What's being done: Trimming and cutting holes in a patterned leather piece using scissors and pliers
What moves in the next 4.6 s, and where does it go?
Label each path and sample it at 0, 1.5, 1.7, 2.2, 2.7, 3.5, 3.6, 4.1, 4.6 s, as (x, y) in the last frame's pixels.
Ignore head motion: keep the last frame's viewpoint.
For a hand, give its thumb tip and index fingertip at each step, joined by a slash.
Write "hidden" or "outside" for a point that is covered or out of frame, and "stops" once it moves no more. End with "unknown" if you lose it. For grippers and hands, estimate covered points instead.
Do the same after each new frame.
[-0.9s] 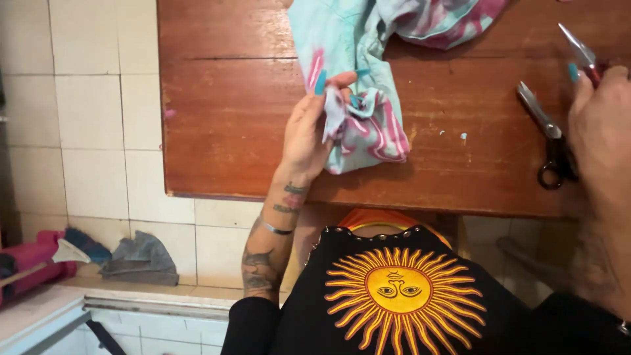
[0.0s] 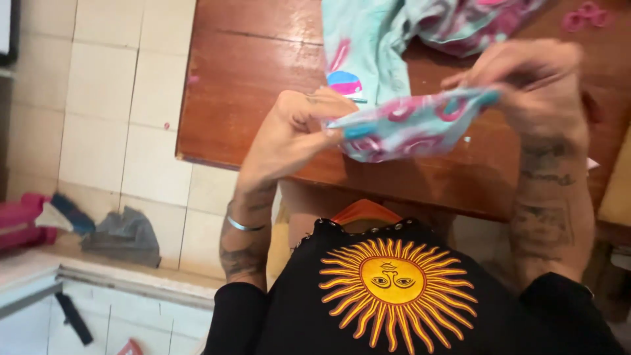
turquoise and pink patterned leather piece: (389, 99) (392, 107) (392, 99) (397, 92) (402, 92) (381, 105) (383, 103) (396, 96) (413, 96)
left hand: (362, 94)/(374, 88) (364, 108)/(359, 131) (353, 108)/(357, 128) (376, 106)/(379, 116) (378, 95)/(379, 107) (327, 100)/(332, 105) (331, 95)/(340, 99) (403, 101)/(404, 108) (414, 118)/(389, 132)
right hand: (311, 55)/(324, 17) (432, 78)/(442, 62) (402, 158)/(399, 139) (404, 125)/(409, 110) (459, 100)/(428, 94) (437, 138)/(423, 124) (445, 132)/(421, 114) (414, 139)/(421, 132) (435, 88)/(438, 86)

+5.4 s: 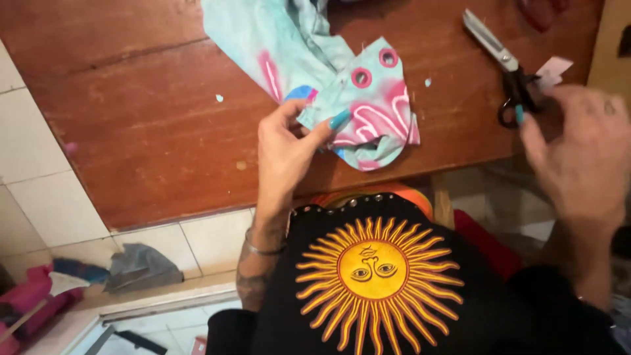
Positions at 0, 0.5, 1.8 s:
turquoise and pink patterned leather piece: (337, 84) (336, 91) (322, 91)
black-handled scissors: (509, 64) (516, 77) (441, 95)
left hand: (339, 120)/(327, 113) (335, 126)/(324, 107) (317, 112)/(321, 93)
right hand: (530, 118)/(551, 91) (528, 120)/(545, 101) (484, 115)/(492, 108)

